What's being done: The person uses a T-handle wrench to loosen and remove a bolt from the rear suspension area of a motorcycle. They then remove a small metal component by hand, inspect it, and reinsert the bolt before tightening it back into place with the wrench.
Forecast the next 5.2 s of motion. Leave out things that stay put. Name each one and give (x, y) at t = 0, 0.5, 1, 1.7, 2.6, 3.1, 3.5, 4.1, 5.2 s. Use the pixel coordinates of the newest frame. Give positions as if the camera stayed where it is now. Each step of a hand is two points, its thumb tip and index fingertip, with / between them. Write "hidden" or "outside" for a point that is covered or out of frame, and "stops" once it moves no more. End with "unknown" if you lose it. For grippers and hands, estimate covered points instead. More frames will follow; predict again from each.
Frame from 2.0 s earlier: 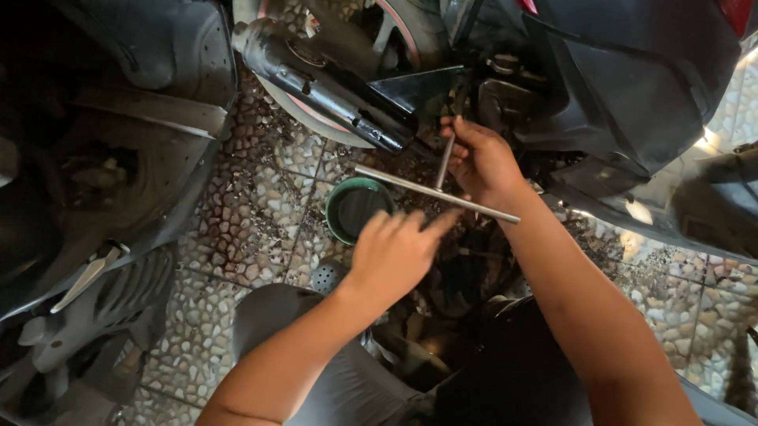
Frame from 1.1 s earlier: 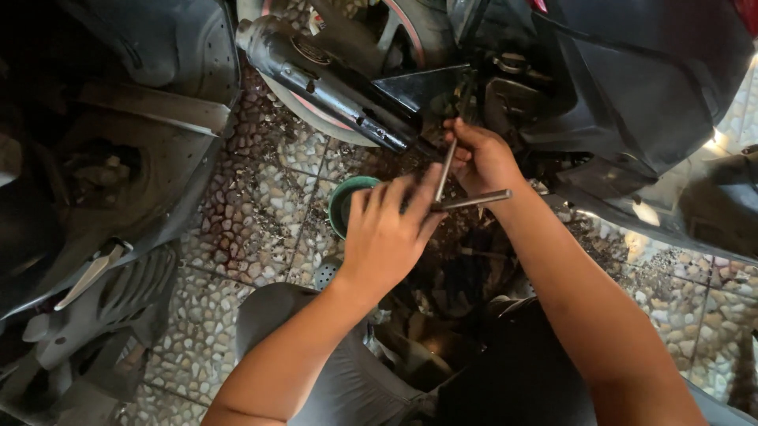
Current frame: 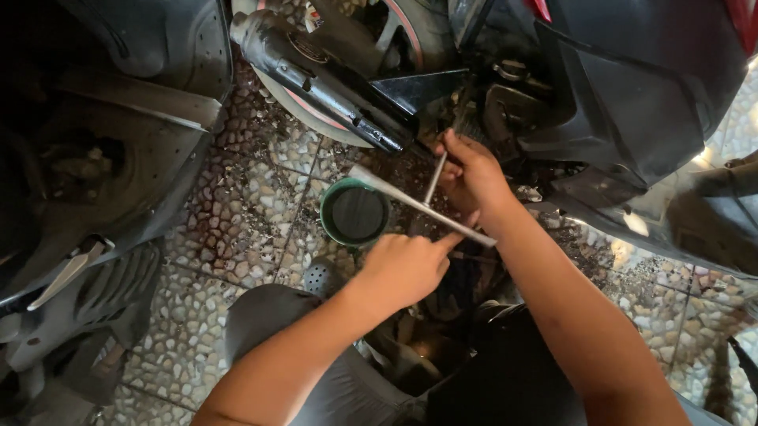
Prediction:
metal T-handle socket wrench: (438, 169) (451, 170) (446, 174) (443, 173) (440, 168) (436, 168) (439, 168) (433, 170) (431, 195)
left hand: (443, 267)/(459, 236) (396, 238)/(399, 200) (367, 216)/(349, 160) (381, 236)/(380, 214) (408, 248)/(432, 215) (426, 278)/(467, 241) (385, 260)/(394, 247) (404, 274)/(439, 238) (374, 178)/(368, 171)
right hand: (454, 130)/(447, 138) (464, 120)/(453, 132) (456, 124)/(448, 133) (460, 121)/(448, 128) (463, 117)/(450, 125) (464, 111)/(453, 119) (466, 108)/(454, 117) (459, 112)/(451, 118) (423, 190)/(422, 205)

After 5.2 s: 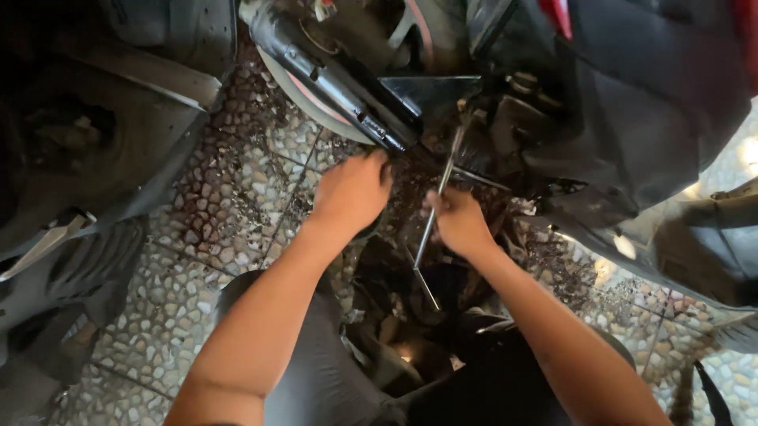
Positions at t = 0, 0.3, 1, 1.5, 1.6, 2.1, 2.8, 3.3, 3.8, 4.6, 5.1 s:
metal T-handle socket wrench: (439, 195) (460, 222) (487, 219) (491, 212) (493, 208) (472, 216) (443, 222) (472, 198) (466, 237) (454, 256) (490, 273)
small metal bolt: hidden hidden hidden hidden hidden (396, 141) (349, 151) (339, 148) (365, 181) (371, 206) (413, 258)
left hand: (389, 172)/(382, 166) (431, 100)/(425, 94) (453, 81)/(467, 54) (460, 90)/(464, 67) (458, 82)/(460, 59) (383, 149)/(398, 135) (336, 160)/(350, 148) (323, 157)/(334, 141) (346, 190)/(357, 177) (351, 209)/(360, 195) (403, 273)/(390, 256)
right hand: (432, 190)/(428, 205) (446, 213)/(452, 211) (482, 213)/(484, 210) (483, 205)/(486, 204) (484, 203)/(486, 201) (462, 208)/(463, 209) (431, 225)/(428, 228) (463, 201)/(446, 200) (452, 241)/(444, 231) (449, 257)/(435, 259) (452, 248)/(458, 263)

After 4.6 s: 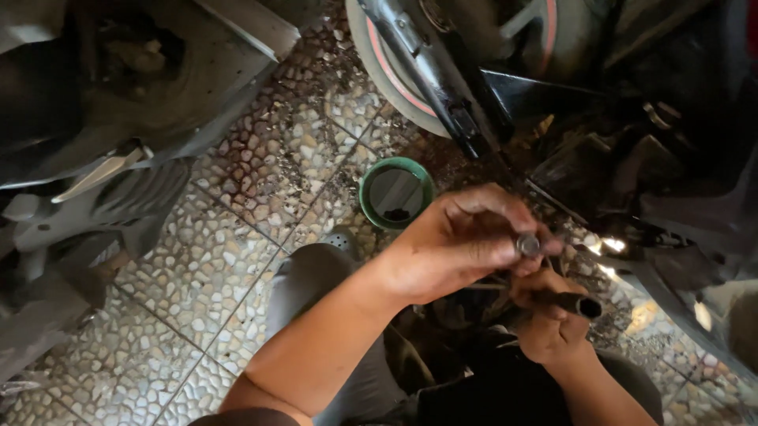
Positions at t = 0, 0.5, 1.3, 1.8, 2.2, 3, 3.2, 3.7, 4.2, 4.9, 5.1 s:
metal T-handle socket wrench: (552, 298) (562, 314) (556, 314) (557, 312) (555, 303) (523, 273) (531, 270) (543, 282) (539, 269) (532, 261) (531, 260)
small metal bolt: (528, 245) (569, 319) (561, 310) (565, 303) (559, 291) (517, 241) (531, 237) (552, 267) (545, 242) (532, 232) (533, 233)
left hand: (501, 241)/(515, 228) (549, 330)/(540, 307) (537, 311)/(537, 299) (542, 307)/(538, 291) (527, 287)/(543, 288) (480, 235)/(520, 228) (512, 245)/(542, 222) (530, 263)/(546, 253) (527, 249)/(540, 233) (520, 227)/(526, 230) (522, 227)/(526, 229)
right hand: (552, 301)/(521, 292) (524, 277)/(526, 293) (514, 287)/(527, 285) (503, 290)/(505, 283) (521, 277)/(517, 285) (520, 256)/(507, 266) (524, 262)/(505, 264) (542, 281)/(511, 253) (535, 264)/(508, 265) (533, 259)/(508, 259) (531, 256)/(505, 258)

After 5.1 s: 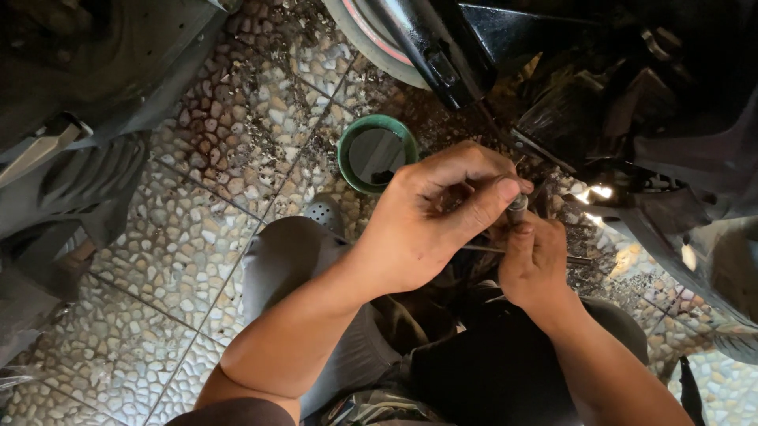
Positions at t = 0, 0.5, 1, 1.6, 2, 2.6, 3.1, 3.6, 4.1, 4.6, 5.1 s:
metal T-handle socket wrench: (518, 225) (515, 226) (513, 228) (510, 224) (510, 231) (528, 263) (541, 279) (545, 275) (538, 274) (478, 244) (467, 240)
small metal bolt: (518, 200) (515, 200) (513, 203) (503, 200) (509, 211) (508, 292) (517, 364) (518, 361) (517, 362) (525, 358) (533, 351)
left hand: (505, 195)/(510, 196) (504, 200)/(508, 193) (499, 198)/(505, 194) (489, 190)/(493, 197) (497, 204)/(500, 205) (528, 317)/(518, 308) (529, 411)/(515, 354) (533, 410)/(528, 348) (544, 400)/(528, 348) (552, 391)/(518, 322) (550, 392)/(525, 314)
right hand: (517, 222)/(490, 223) (512, 223)/(499, 235) (513, 222)/(498, 234) (511, 218)/(487, 218) (509, 222)/(489, 217) (475, 264)/(497, 242) (500, 275)/(512, 259) (502, 267)/(510, 251) (501, 269)/(507, 244) (545, 262)/(554, 234) (537, 346)/(560, 332)

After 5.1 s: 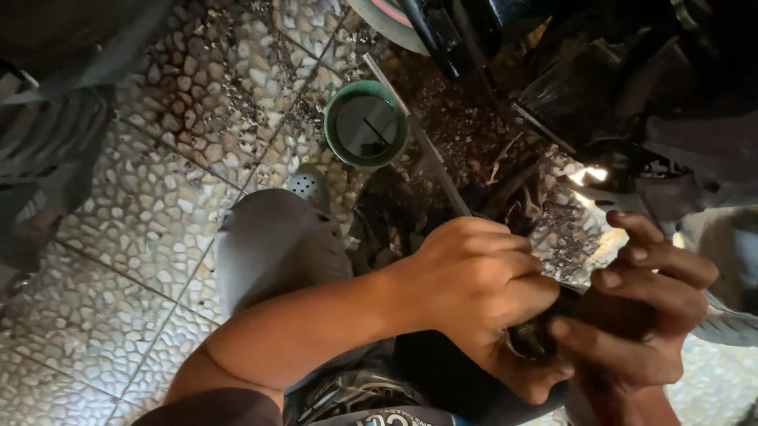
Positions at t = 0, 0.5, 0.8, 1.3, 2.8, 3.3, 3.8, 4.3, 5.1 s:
metal T-handle socket wrench: (467, 219) (460, 217) (446, 211) (315, 149) (311, 67) (398, 136) (544, 265) (544, 280) (533, 262)
small metal bolt: (533, 341) (525, 344) hidden hidden (337, 17) (444, 136) (544, 247) (561, 252) (585, 259)
left hand: (550, 385)/(526, 300) (545, 397)/(519, 302) (545, 328)/(511, 280) (355, 91)/(343, 153) (369, 1)/(376, 35) (447, 112)/(408, 143) (559, 249)/(499, 248) (593, 253)/(545, 281) (589, 255)/(542, 285)
right hand: (540, 338)/(565, 322) (548, 362)/(553, 344) (624, 364)/(594, 283) (444, 189)/(452, 176) (383, 174)/(382, 169) (509, 192)/(500, 165) (667, 304)/(638, 265) (587, 324)/(581, 278) (586, 310)/(584, 259)

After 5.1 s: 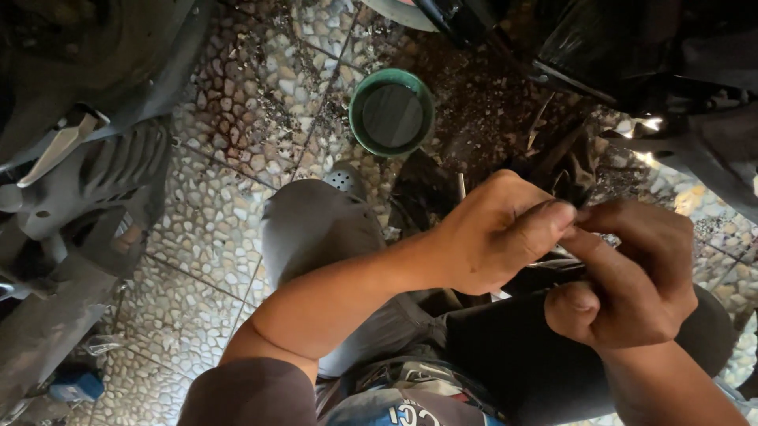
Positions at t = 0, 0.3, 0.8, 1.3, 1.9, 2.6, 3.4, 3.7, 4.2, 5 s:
metal T-handle socket wrench: (515, 231) (524, 234) (528, 241) (528, 239) (524, 232) (513, 205) (519, 217) hidden hidden hidden
left hand: (565, 215)/(534, 256) (568, 233)/(526, 262) (569, 245)/(517, 264) (565, 230)/(524, 261) (545, 188)/(544, 212) (499, 132)/(494, 201) (548, 174)/(519, 234) (584, 189)/(567, 237) (580, 192)/(543, 247) (567, 185)/(553, 237)
right hand: (573, 275)/(573, 222) (618, 305)/(586, 226) (635, 303)/(582, 236) (611, 290)/(580, 231) (558, 284)/(557, 207) (590, 210)/(598, 164) (548, 223)/(527, 203) (645, 312)/(623, 173) (612, 346)/(578, 209) (554, 293)/(568, 204)

